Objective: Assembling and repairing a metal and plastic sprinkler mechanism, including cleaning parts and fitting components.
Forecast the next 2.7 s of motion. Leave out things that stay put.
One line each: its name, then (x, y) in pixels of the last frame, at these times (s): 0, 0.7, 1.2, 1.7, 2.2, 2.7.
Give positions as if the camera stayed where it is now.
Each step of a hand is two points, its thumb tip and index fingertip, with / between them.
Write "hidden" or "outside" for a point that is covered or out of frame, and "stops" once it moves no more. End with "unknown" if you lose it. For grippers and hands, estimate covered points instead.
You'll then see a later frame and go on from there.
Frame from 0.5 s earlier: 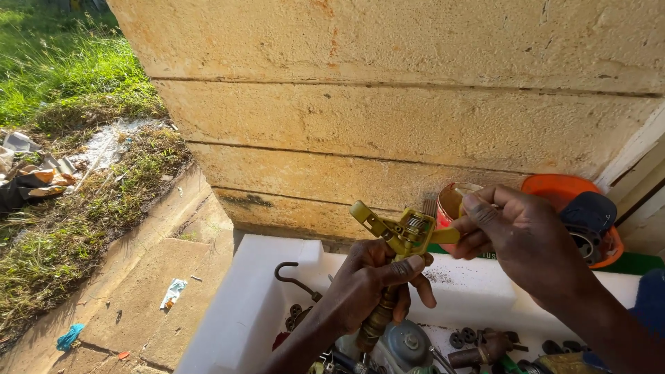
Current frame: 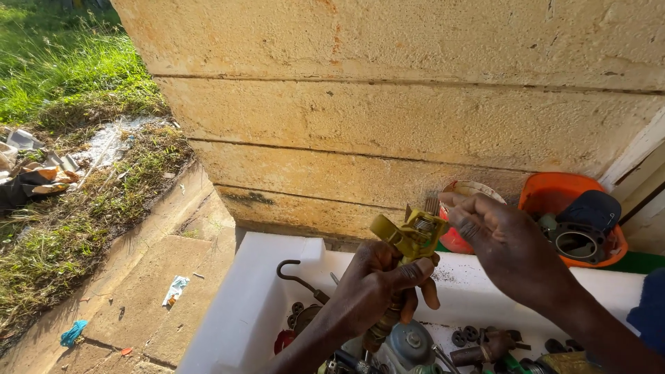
yellow impact sprinkler with brass stem: (414, 244) (410, 241) (409, 243) (407, 247) (425, 258) (422, 257)
left hand: (433, 258)/(434, 264) (430, 260)/(436, 262) (429, 259)/(435, 264) (428, 262)/(428, 276) (441, 274)/(441, 281) (443, 274)/(436, 299)
right hand: (453, 213)/(443, 216) (467, 198)/(460, 229) (465, 202)/(445, 208) (461, 220)/(449, 234) (489, 222)/(471, 227) (488, 227)/(470, 244)

